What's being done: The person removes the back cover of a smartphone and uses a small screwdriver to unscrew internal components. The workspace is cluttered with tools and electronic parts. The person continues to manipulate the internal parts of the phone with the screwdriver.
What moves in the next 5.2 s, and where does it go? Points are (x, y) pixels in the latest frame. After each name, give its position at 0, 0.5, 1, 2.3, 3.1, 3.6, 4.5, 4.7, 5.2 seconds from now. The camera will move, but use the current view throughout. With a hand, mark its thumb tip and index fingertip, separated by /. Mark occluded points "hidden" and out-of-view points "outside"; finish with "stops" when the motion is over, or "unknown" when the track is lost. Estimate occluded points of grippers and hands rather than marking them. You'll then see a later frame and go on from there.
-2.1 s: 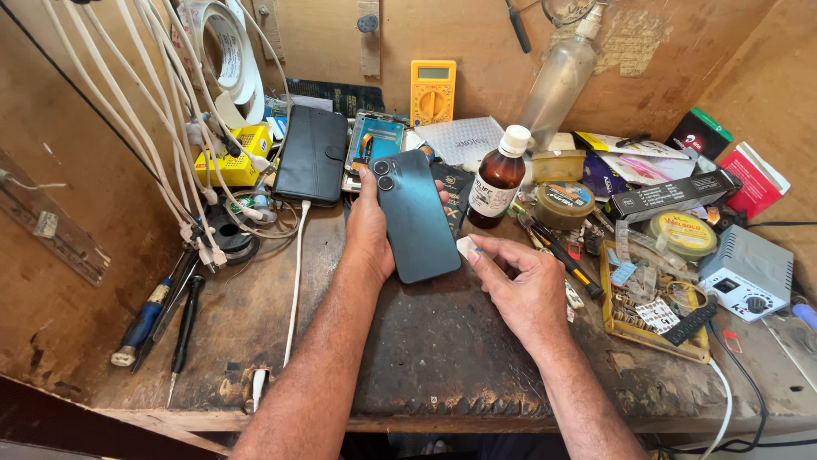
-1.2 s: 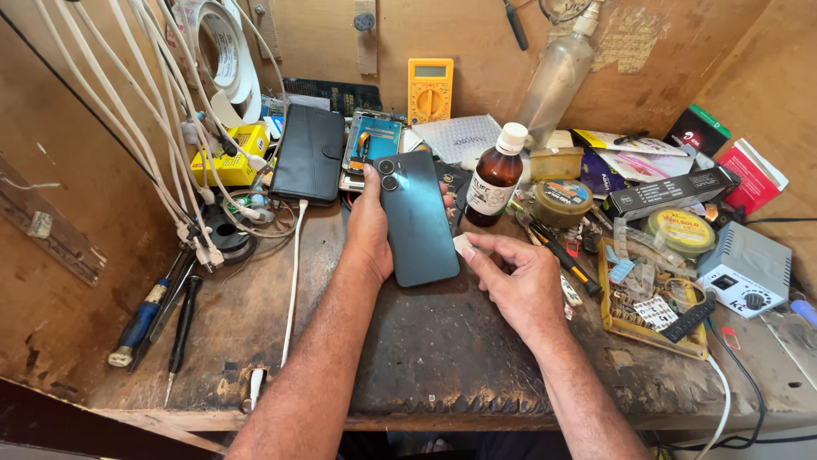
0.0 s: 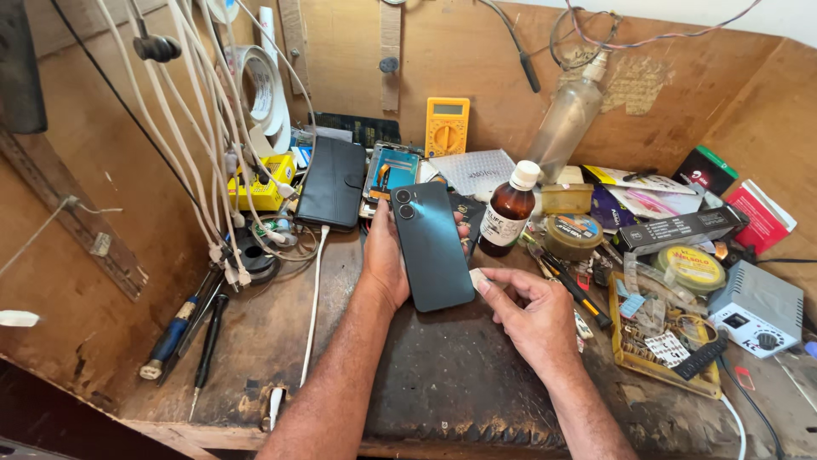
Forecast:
left hand: (385, 194)/(445, 201) (389, 194)/(454, 209) (385, 198)/(450, 206) (391, 199)/(459, 214) (402, 203)/(457, 209) (401, 194)/(467, 201) (402, 197)/(464, 204) (395, 199)/(459, 207) (391, 203)/(456, 208)
right hand: (480, 285)/(481, 272) (478, 286)/(481, 273) (483, 286)/(482, 276) (479, 283)/(478, 271) (483, 283)/(482, 277) (485, 281)/(482, 286) (483, 283)/(481, 287) (480, 285)/(479, 288) (477, 288)/(476, 293)

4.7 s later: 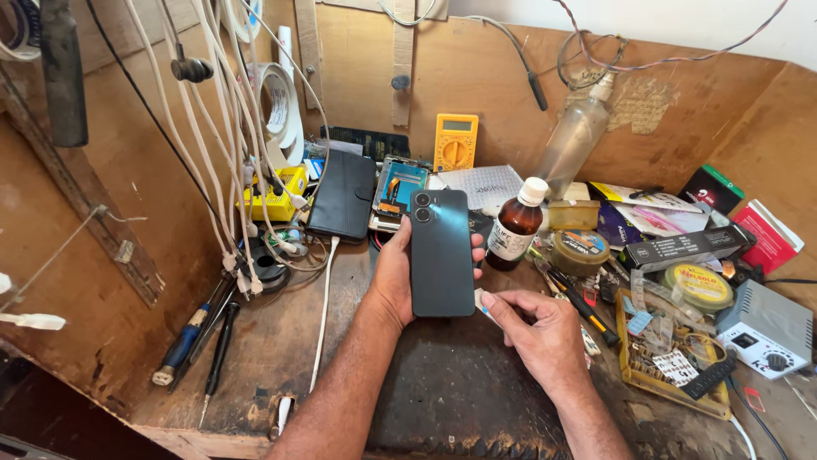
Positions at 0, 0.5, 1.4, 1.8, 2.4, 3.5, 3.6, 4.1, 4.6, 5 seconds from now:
dark blue smartphone: (442, 253) (439, 255) (434, 253) (433, 253) (434, 254) (418, 251) (418, 250) (430, 249) stops
flat metal pry blade with blue and yellow label: (485, 307) (483, 308) (479, 307) (481, 306) (461, 316) (451, 311) (453, 311) (479, 318) (470, 323) (519, 305)
left hand: (404, 214)/(467, 223) (399, 217)/(463, 224) (388, 225)/(447, 215) (387, 226)/(444, 217) (385, 229)/(441, 220) (372, 233)/(426, 223) (371, 233)/(422, 223) (387, 225)/(430, 225) (388, 227)/(439, 224) (383, 224)/(443, 218)
right hand: (486, 300)/(485, 303) (484, 303)/(482, 309) (485, 301)/(486, 312) (485, 296)/(486, 314) (465, 305)/(471, 321) (462, 297)/(463, 327) (463, 295)/(463, 323) (457, 301)/(469, 326) (446, 313)/(464, 324) (497, 296)/(506, 320)

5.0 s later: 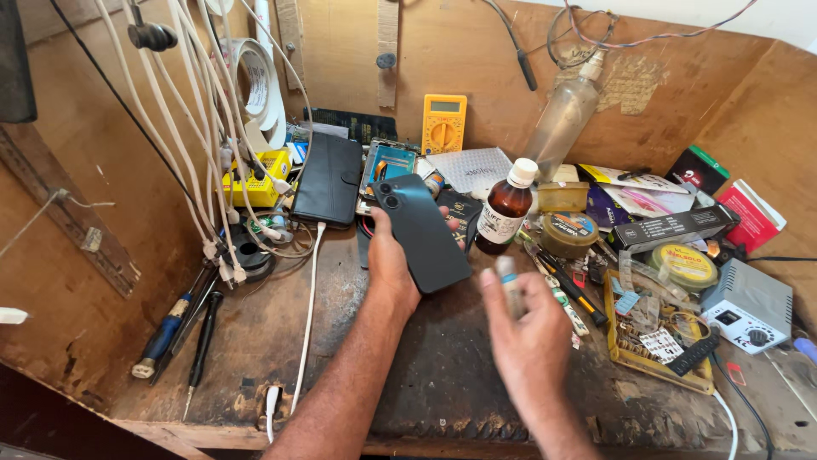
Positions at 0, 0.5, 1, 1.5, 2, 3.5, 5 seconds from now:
dark blue smartphone: (421, 234) (432, 242) (432, 271) (457, 299) (463, 299) (458, 291) (458, 291)
flat metal pry blade with blue and yellow label: (511, 286) (540, 282) (558, 285) (551, 276) (549, 275) (545, 282) (550, 315)
left hand: (373, 207)/(433, 200) (394, 201)/(446, 210) (418, 234)/(440, 248) (441, 275)/(428, 239) (439, 282)/(413, 244) (491, 281)/(468, 234) (457, 342)/(408, 257)
right hand: (489, 278)/(498, 302) (525, 280)/(549, 258) (522, 274)/(545, 265) (520, 273)/(538, 275) (521, 277)/(534, 277) (519, 277)/(535, 281) (446, 328)/(447, 274)

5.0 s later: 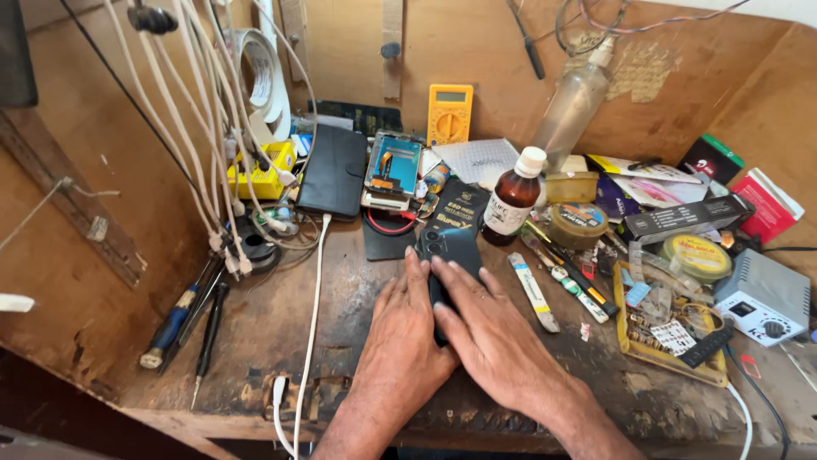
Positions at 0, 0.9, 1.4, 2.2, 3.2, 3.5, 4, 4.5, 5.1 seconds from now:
flat metal pry blade with blue and yellow label: (534, 291) (534, 291) (534, 291) (534, 291) (534, 291) (527, 287) (550, 261) (548, 265) (546, 268)
left hand: (454, 330)/(405, 246) (465, 340)/(400, 245) (452, 269)/(422, 210) (466, 348)/(415, 257) (457, 341)/(423, 255) (462, 340)/(431, 266) (458, 341)/(446, 287) stops
right hand: (443, 316)/(445, 263) (473, 270)/(475, 240) (468, 274)/(469, 246) (495, 268)/(501, 246) (479, 319)/(468, 308) (520, 302)/(517, 285) (529, 251)/(545, 234) (487, 217)/(520, 195) (502, 216)/(536, 204)

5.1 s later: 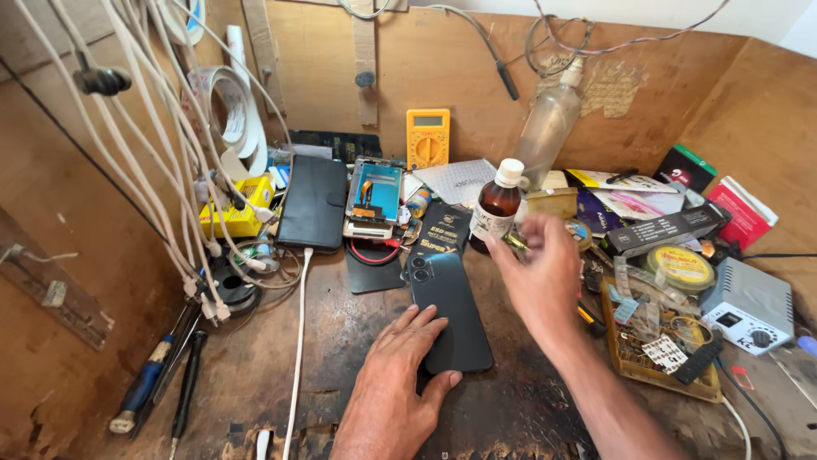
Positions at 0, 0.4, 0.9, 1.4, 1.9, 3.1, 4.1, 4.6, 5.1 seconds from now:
left hand: (453, 379)/(443, 316) (457, 384)/(428, 308) (450, 375)/(425, 308) (418, 347)/(417, 322) (423, 335)/(409, 355) (402, 332)/(388, 374) (405, 346)/(410, 323) (406, 343)/(404, 319) (416, 339)/(412, 326)
right hand: (490, 240)/(524, 227) (469, 296)/(475, 290) (474, 293)/(478, 290) (477, 293)/(477, 291) (480, 291)/(480, 288) stops

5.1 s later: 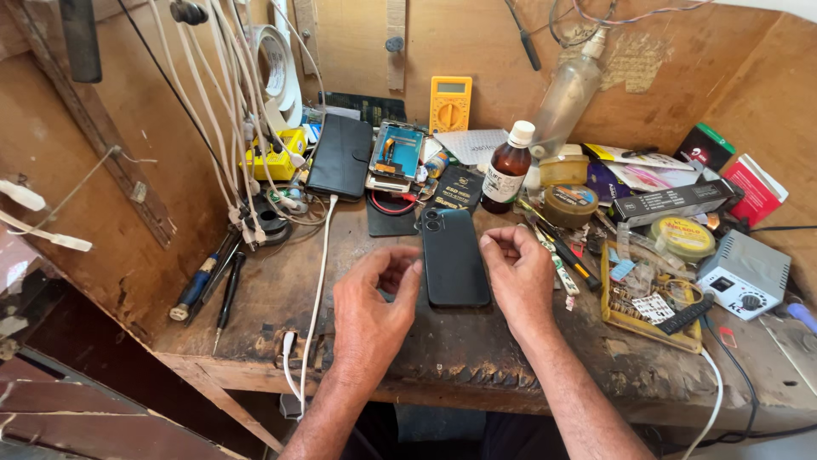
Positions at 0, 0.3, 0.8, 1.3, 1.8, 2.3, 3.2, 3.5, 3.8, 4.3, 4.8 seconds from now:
left hand: (418, 266)/(416, 256) (415, 269)/(415, 261) (455, 301)/(419, 233) (460, 306)/(426, 239) (460, 303)/(423, 237) (459, 300)/(432, 251) (460, 302)/(432, 253) (460, 304)/(434, 250) (462, 301)/(433, 250) (459, 303)/(431, 250) (429, 251)/(416, 243)
right hand: (485, 240)/(487, 240) (483, 239)/(485, 238) (484, 237)/(485, 239) (488, 240)/(485, 237) (500, 243)/(491, 238) (494, 277)/(496, 280) (494, 249)/(486, 249) (495, 249)/(487, 251) (491, 248)/(484, 250) (494, 248)/(486, 251) (488, 251)/(481, 260)

